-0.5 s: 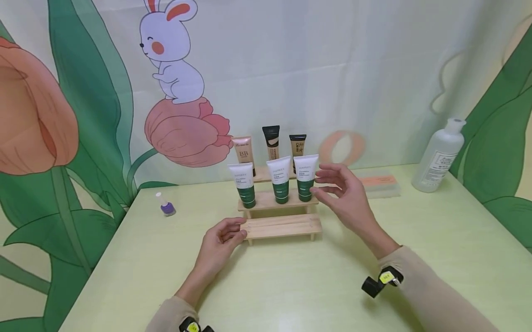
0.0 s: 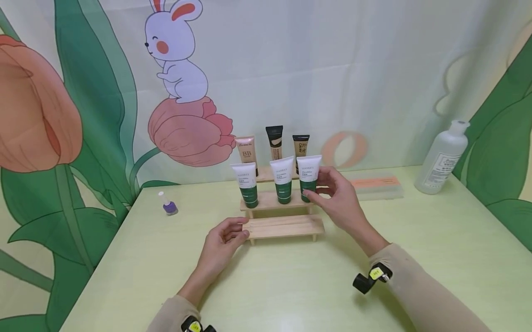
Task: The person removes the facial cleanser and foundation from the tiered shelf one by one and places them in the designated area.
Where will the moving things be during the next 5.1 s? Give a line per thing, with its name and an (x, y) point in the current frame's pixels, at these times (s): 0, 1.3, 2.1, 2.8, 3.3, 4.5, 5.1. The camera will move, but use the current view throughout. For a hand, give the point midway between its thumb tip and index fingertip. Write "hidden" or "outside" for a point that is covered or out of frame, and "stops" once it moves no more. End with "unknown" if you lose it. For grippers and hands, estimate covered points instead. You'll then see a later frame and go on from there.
white and green cleanser tube: (308, 178) (413, 158) (446, 191) (438, 207) (434, 210) (439, 217) (439, 217)
right hand: (304, 182) (399, 164) (429, 194) (424, 209) (424, 208) (422, 188) (336, 175)

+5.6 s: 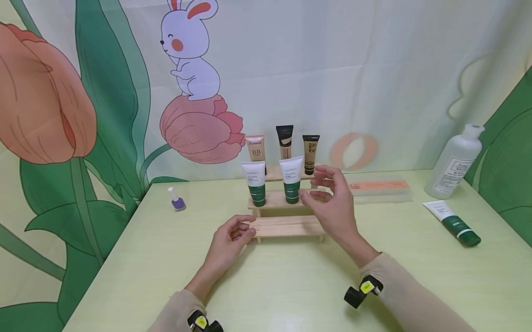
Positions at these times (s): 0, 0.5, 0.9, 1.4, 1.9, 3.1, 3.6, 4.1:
white and green cleanser tube: (292, 180) (292, 179) (292, 180) (298, 173) (341, 158) (428, 182) (423, 207) (410, 217)
right hand: (305, 179) (290, 179) (288, 178) (295, 173) (334, 161) (415, 180) (410, 205) (396, 214)

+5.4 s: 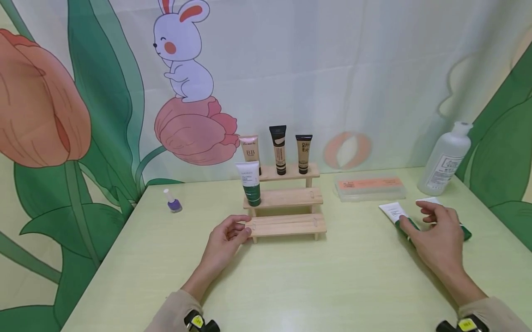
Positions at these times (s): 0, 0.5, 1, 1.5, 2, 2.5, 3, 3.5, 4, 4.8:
white and green cleanser tube: (250, 184) (250, 184) (250, 184) (250, 184) (250, 184) (251, 184) (251, 184) (269, 173) (323, 155) (368, 178)
right hand: (398, 208) (390, 192) (338, 175) (291, 175) (262, 176) (254, 179) (252, 181) (269, 171) (317, 156) (359, 175)

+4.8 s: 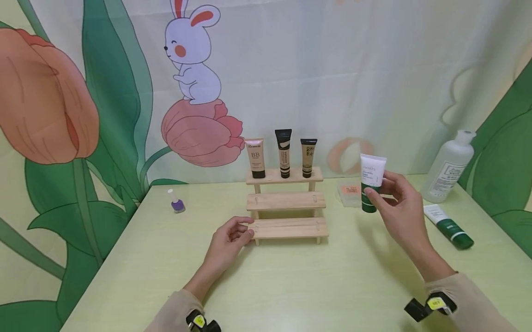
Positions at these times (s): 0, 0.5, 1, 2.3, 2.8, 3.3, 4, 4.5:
white and green cleanser tube: (371, 183) (369, 213) (364, 223) (366, 227) stops
right hand: (362, 179) (360, 204) (356, 214) (357, 214) (364, 202) (344, 170) (308, 157) (304, 158)

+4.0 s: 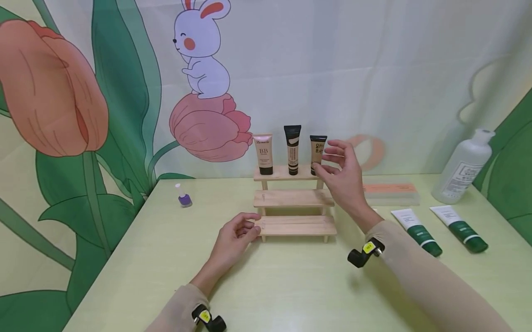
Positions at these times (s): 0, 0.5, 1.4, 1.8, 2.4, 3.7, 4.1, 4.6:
gold foundation tube with black ends: (317, 154) (317, 154) (353, 144) (397, 135) (479, 142) (529, 275) (510, 285) (505, 285)
right hand: (317, 154) (312, 155) (345, 145) (386, 137) (462, 142) (511, 255) (492, 269) (486, 271)

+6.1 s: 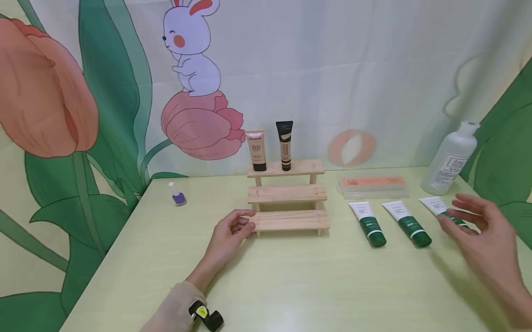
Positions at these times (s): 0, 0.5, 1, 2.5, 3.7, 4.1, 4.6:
slim black and beige foundation tube: (285, 146) (285, 146) (285, 146) (286, 143) (362, 140) (416, 150) (456, 181)
right hand: (433, 202) (381, 176) (336, 162) (284, 145) (354, 143) (401, 154) (438, 183)

